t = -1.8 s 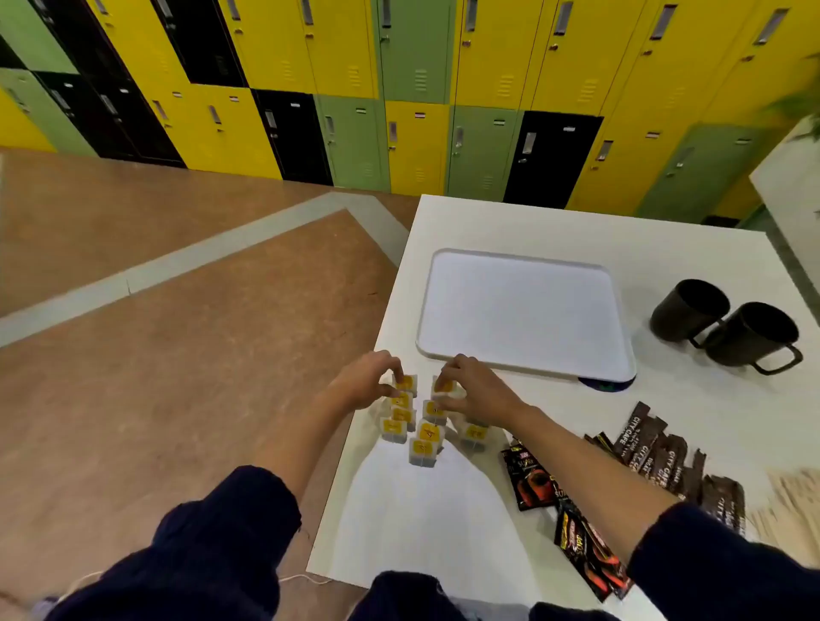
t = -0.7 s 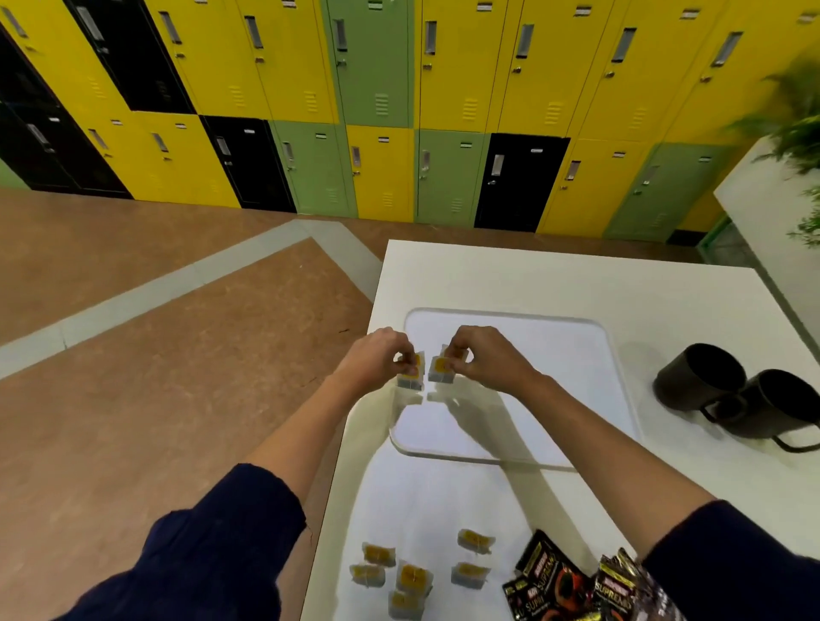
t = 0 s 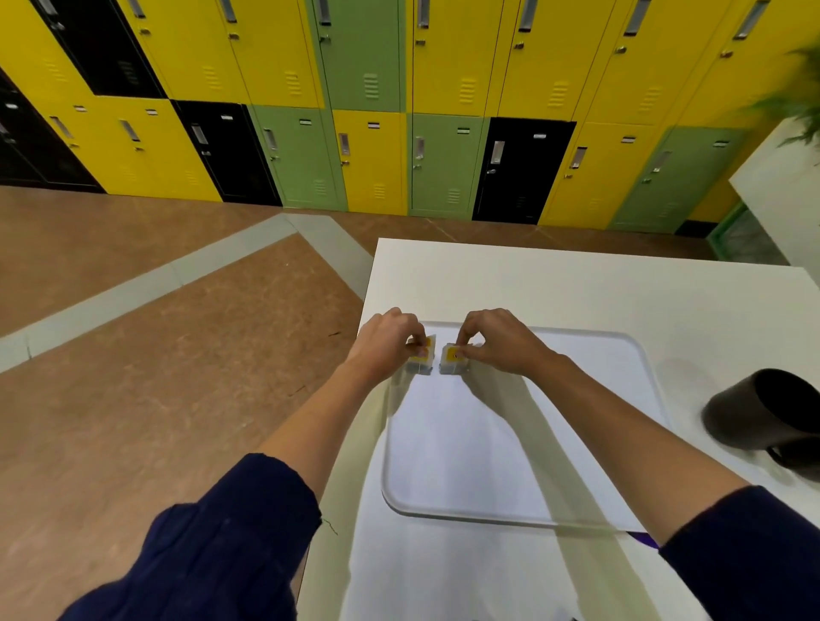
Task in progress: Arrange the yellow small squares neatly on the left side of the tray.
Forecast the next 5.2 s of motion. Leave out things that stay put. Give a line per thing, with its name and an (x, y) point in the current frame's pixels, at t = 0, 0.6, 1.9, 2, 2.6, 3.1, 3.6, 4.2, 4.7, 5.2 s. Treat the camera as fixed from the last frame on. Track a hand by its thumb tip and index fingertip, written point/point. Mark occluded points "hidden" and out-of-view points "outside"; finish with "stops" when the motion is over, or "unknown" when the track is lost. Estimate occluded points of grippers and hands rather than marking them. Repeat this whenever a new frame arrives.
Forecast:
yellow small square packet: outside outside outside outside outside outside outside outside outside (397, 481)
yellow small square packet: outside outside outside outside outside outside outside outside outside (461, 490)
left hand: (424, 345)/(424, 339) (425, 359)/(419, 350) (409, 353)/(406, 333) (401, 362)/(401, 344) (423, 369)/(412, 357) (402, 399)/(387, 373) (369, 596)/(375, 590) outside outside (396, 481)/(384, 484)
right hand: (457, 346)/(459, 346) (457, 362)/(460, 357) (476, 360)/(475, 348) (486, 371)/(476, 357) (457, 377)/(465, 367) (475, 398)/(489, 373) (455, 556)/(456, 547) outside outside (478, 491)/(483, 496)

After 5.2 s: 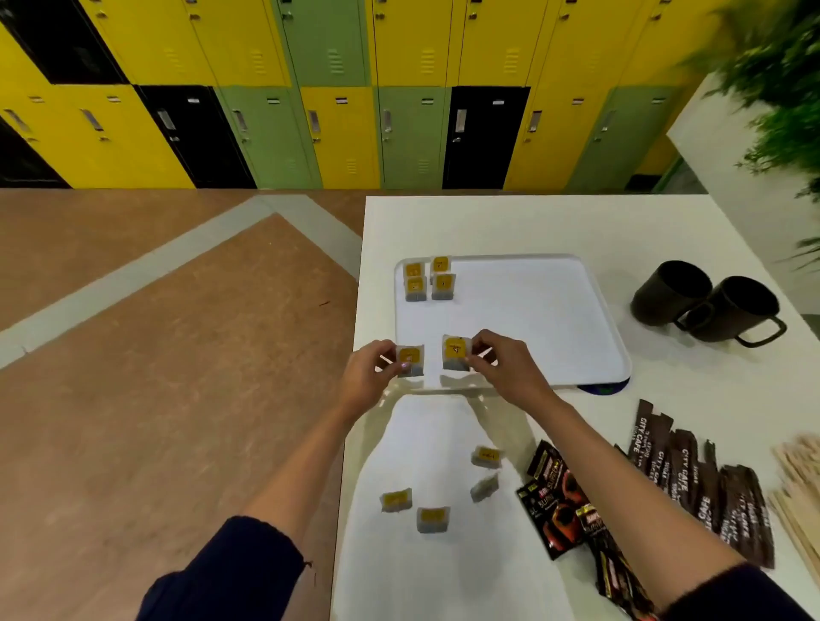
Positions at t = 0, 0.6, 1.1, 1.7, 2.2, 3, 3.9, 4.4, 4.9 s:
yellow small square packet: (409, 360) (417, 305) stops
yellow small square packet: (456, 352) (447, 300) stops
yellow small square packet: (396, 499) (396, 499) (396, 499) (396, 499) (396, 499) (397, 487) (420, 336) (421, 321) (418, 321)
yellow small square packet: (432, 519) (432, 519) (432, 519) (432, 519) (432, 519) (432, 503) (456, 333) (452, 320) (449, 319)
left hand: (407, 362)/(399, 364) (412, 306)/(410, 305) (415, 311)/(411, 309) (407, 320)/(396, 303) (404, 429)/(402, 428) (395, 491)/(391, 484) (418, 337)/(412, 337) (420, 319)/(414, 314) (419, 324)/(411, 319)
right hand: (468, 356)/(472, 357) (458, 306)/(459, 307) (457, 316)/(457, 304) (466, 327)/(469, 309) (443, 411)/(448, 417) (435, 498)/(439, 497) (463, 334)/(464, 334) (457, 320)/(459, 320) (454, 329)/(459, 322)

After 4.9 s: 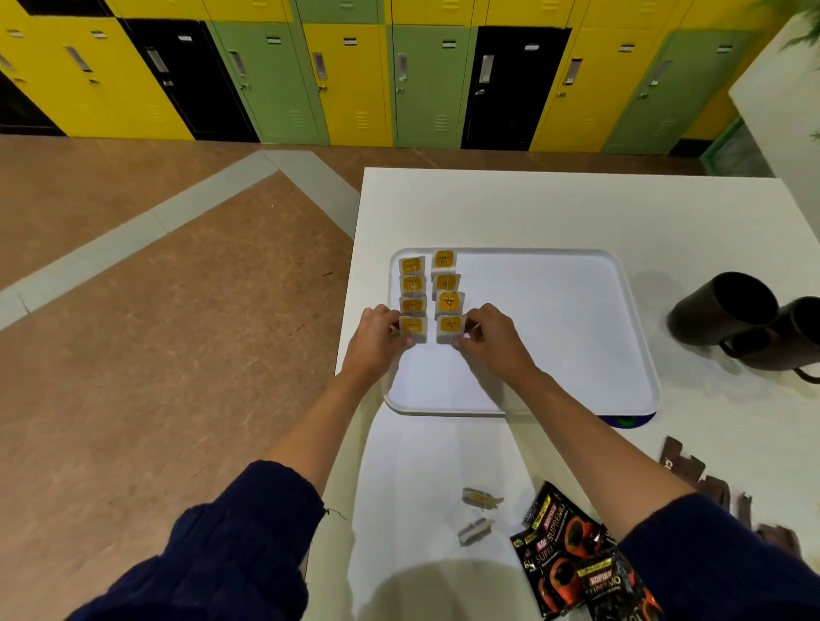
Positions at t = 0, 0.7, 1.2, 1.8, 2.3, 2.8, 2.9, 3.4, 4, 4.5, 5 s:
yellow small square packet: (474, 531) (474, 531) (474, 531) (471, 515) (453, 451) (418, 362) (416, 356) stops
yellow small square packet: (480, 498) (480, 498) (480, 498) (484, 495) (486, 444) (462, 360) (456, 354) (450, 350) stops
left hand: (414, 333)/(406, 325) (410, 338)/(395, 319) (456, 453)/(444, 453) (475, 537)/(451, 523) (448, 460)/(437, 454) (415, 367)/(407, 368) (413, 361)/(406, 361) (407, 359)/(401, 354) stops
right hand: (454, 340)/(461, 331) (461, 343)/(469, 322) (497, 436)/(494, 430) (493, 510)/(486, 491) (492, 446)/(499, 451) (470, 359)/(475, 360) (465, 355)/(471, 357) (456, 352)/(461, 351) (455, 358)/(461, 351) stops

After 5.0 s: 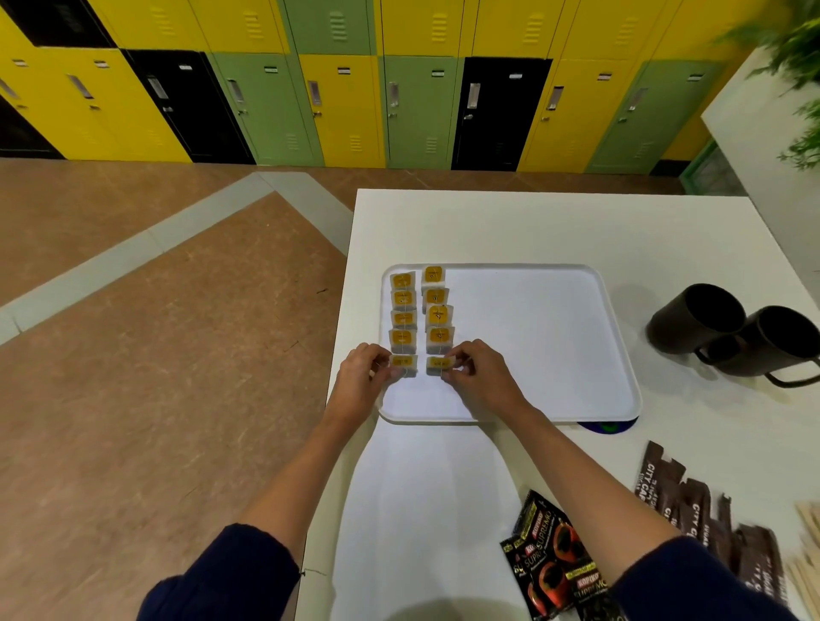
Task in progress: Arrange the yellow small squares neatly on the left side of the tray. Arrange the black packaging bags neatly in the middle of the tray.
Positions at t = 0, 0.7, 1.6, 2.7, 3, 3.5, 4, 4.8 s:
black coffee sachet: (548, 526) (548, 526) (557, 520) (539, 421) (521, 381) (502, 308) (476, 283) (477, 272)
black coffee sachet: hidden (611, 556) (624, 559) (586, 470) (541, 421) (511, 337) (482, 305) (480, 300)
left hand: (397, 367)/(391, 361) (431, 452)/(422, 439) (543, 512)/(528, 500) (559, 447)/(527, 420) (521, 410)/(507, 395) (505, 403)/(495, 395) (504, 416)/(502, 413) (506, 416)/(504, 413)
right hand: (444, 372)/(449, 361) (536, 453)/(538, 441) (599, 524)/(593, 506) (550, 417)/(571, 407) (548, 411)/(541, 398) (521, 334)/(518, 328) (494, 300)/(494, 294) (483, 294)/(496, 290)

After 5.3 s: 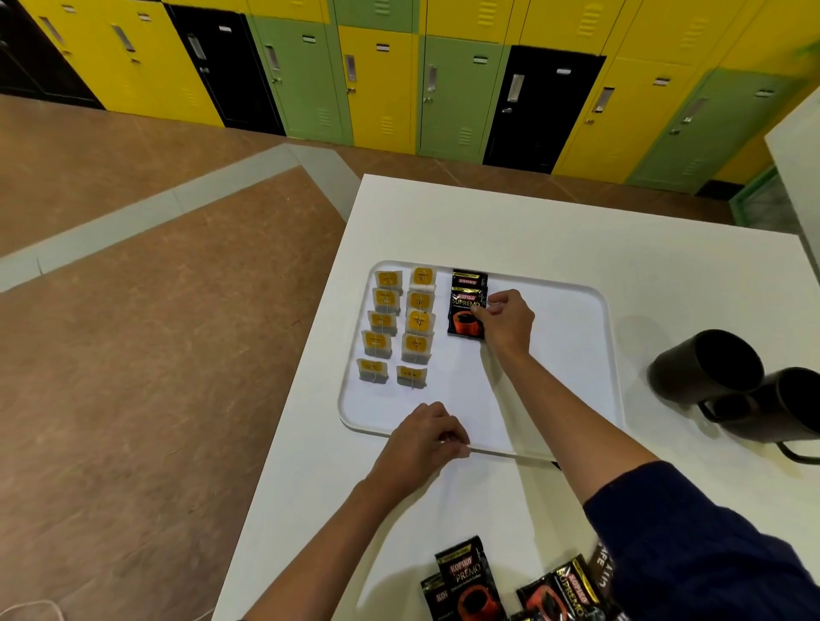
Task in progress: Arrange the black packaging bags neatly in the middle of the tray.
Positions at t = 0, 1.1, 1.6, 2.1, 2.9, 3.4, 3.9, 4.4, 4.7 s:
black coffee sachet: (469, 579) (468, 567) (473, 570) (478, 524) (466, 494) (487, 508) (471, 457) (477, 434) (476, 421)
black coffee sachet: (437, 598) (447, 596) (442, 571) (445, 517) (448, 520) (467, 523) (460, 489) (456, 466) (455, 454)
black coffee sachet: outside outside outside outside (515, 560) (506, 470) (512, 436) (508, 415) (495, 384)
left hand: (470, 443)/(469, 438) outside/(436, 572) (439, 593)/(433, 556) (470, 536)/(461, 525) (457, 502)/(462, 521) (482, 510)/(481, 532) (465, 468)/(468, 484) (467, 440)/(473, 444) (469, 425)/(471, 431)
right hand: (475, 306)/(492, 301) (474, 585)/(466, 536) (476, 571)/(477, 544) (489, 520)/(504, 492) (517, 549)/(519, 533) (513, 453)/(514, 441) (522, 431)/(533, 414) (516, 398)/(523, 387) (509, 380)/(510, 385)

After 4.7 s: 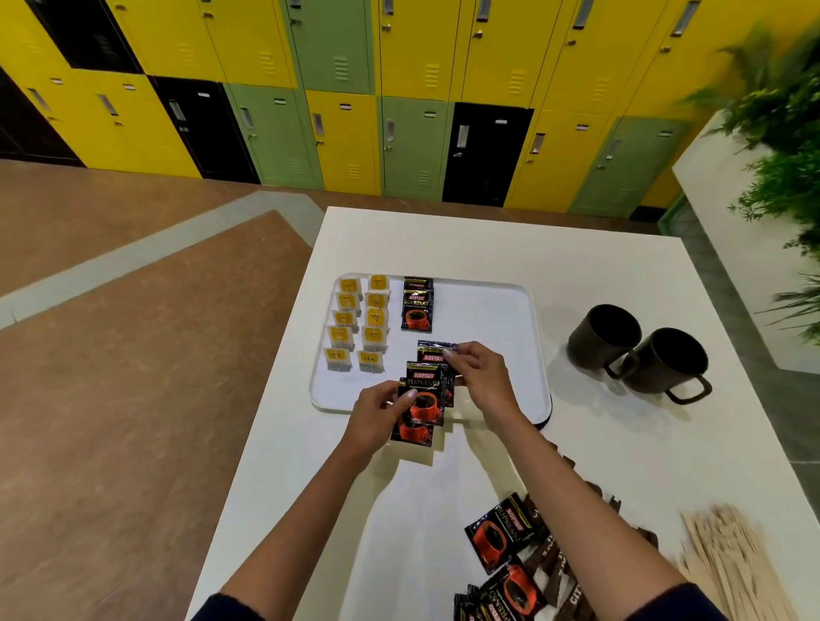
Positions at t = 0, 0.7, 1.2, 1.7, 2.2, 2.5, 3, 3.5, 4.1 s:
black coffee sachet: (424, 392) (442, 358) (433, 352) (434, 344) (436, 343) (432, 335) (424, 331) (430, 338) (430, 323)
black coffee sachet: (413, 428) (397, 393) (417, 381) (430, 378) (437, 379) (433, 371) (429, 366) (438, 374) (434, 349)
black coffee sachet: (437, 359) (447, 324) (434, 323) (439, 325) (438, 327) (435, 322) (425, 319) (430, 324) (429, 312)
left hand: (415, 389)/(418, 396) (389, 375)/(383, 376) (411, 360)/(405, 361) (420, 356)/(415, 345) (427, 356)/(427, 345) (422, 348)/(422, 336) (411, 345)/(409, 327) (412, 324)/(414, 333) (413, 354)/(410, 345)
right hand: (444, 350)/(447, 356) (447, 339)/(450, 330) (433, 341)/(438, 334) (444, 334)/(438, 343) (455, 336)/(437, 348) (448, 342)/(431, 345) (437, 338)/(428, 333) (443, 342)/(435, 342) (448, 322)/(439, 328)

